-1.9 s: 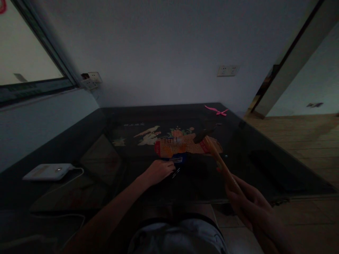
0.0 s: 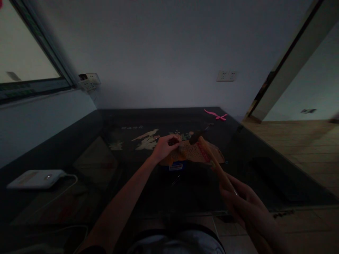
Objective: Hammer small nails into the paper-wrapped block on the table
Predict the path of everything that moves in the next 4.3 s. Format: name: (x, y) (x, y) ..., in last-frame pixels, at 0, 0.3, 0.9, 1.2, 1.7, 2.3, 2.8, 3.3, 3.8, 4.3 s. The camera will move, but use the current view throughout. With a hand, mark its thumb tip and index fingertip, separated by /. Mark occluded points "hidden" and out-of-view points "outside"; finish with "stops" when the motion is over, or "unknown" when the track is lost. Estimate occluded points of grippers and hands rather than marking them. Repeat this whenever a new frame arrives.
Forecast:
wooden-handled hammer: (216, 164) (208, 157) (205, 161) (204, 161) (203, 159) (202, 160) (203, 160) (205, 159) (201, 159) (201, 160)
right hand: (220, 187)/(214, 171) (213, 180)/(207, 163) (208, 179)/(203, 163) (208, 180)/(202, 163) (207, 179)/(202, 163) (206, 180)/(202, 164) (207, 180)/(202, 165) (207, 179)/(204, 164) (205, 178)/(202, 163) (205, 179)/(201, 163)

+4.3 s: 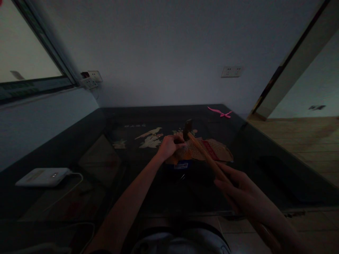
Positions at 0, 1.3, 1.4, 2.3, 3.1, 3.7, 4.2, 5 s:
wooden-handled hammer: (208, 159) (210, 157) (209, 160) (210, 161) (210, 159) (208, 161) (229, 170) (263, 188)
left hand: (185, 144)/(184, 144) (185, 144)/(185, 143) (185, 144)/(184, 143) (185, 144)/(185, 144) (185, 144)/(185, 143) (184, 144)/(184, 142) (187, 143)/(185, 135) (182, 180)/(182, 179)
right hand: (213, 179)/(207, 162) (216, 178)/(210, 161) (215, 179)/(208, 162) (215, 178)/(209, 162) (215, 179)/(209, 163) (213, 180)/(207, 164) (239, 202)/(230, 179) (274, 231)/(249, 197)

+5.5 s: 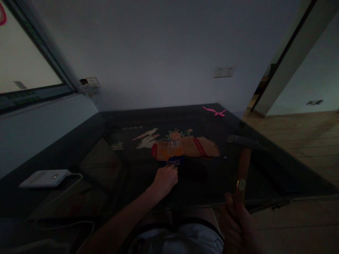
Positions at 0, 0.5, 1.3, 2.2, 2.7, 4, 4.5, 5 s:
wooden-handled hammer: (242, 180) (232, 178) (225, 172) (203, 145) (201, 149) (204, 147) (201, 149) (202, 150)
small metal nail: (176, 162) (178, 144) stops
left hand: (175, 175)/(175, 176) (176, 148)/(177, 146) (177, 140)/(177, 140) stops
right hand: (237, 202)/(233, 218) (230, 197)/(224, 210) (220, 193)/(218, 198) (206, 164)/(212, 169) (204, 167)/(212, 172) (210, 166)/(210, 169) stops

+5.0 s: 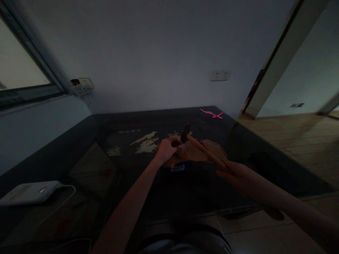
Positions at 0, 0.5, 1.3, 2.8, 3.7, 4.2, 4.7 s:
wooden-handled hammer: (210, 155) (210, 152) (209, 152) (209, 152) (239, 183) (245, 187) (244, 186)
left hand: (181, 146)/(182, 145) (181, 146)/(182, 145) (181, 146)/(182, 145) (182, 146)/(181, 146) (172, 149)/(173, 148) (175, 178)/(177, 176) (175, 183)/(180, 182)
right hand: (217, 171)/(218, 174) (217, 171)/(219, 175) (216, 171)/(219, 175) (216, 173)/(220, 176) (236, 220)/(239, 212) (240, 219)/(242, 217) (239, 216)/(241, 214)

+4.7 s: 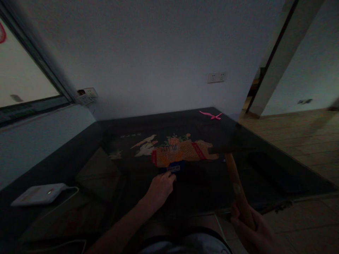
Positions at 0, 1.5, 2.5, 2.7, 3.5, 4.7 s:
wooden-handled hammer: (236, 186) (219, 156) (206, 149) (204, 152) stops
small metal nail: (174, 180) (179, 147) stops
left hand: (170, 185)/(176, 184) (178, 147)/(179, 145) stops
right hand: (230, 215)/(234, 214) (218, 184)/(219, 180) (212, 168)/(210, 167) (211, 171)/(213, 172) (209, 172)/(213, 173) (209, 173)/(213, 174)

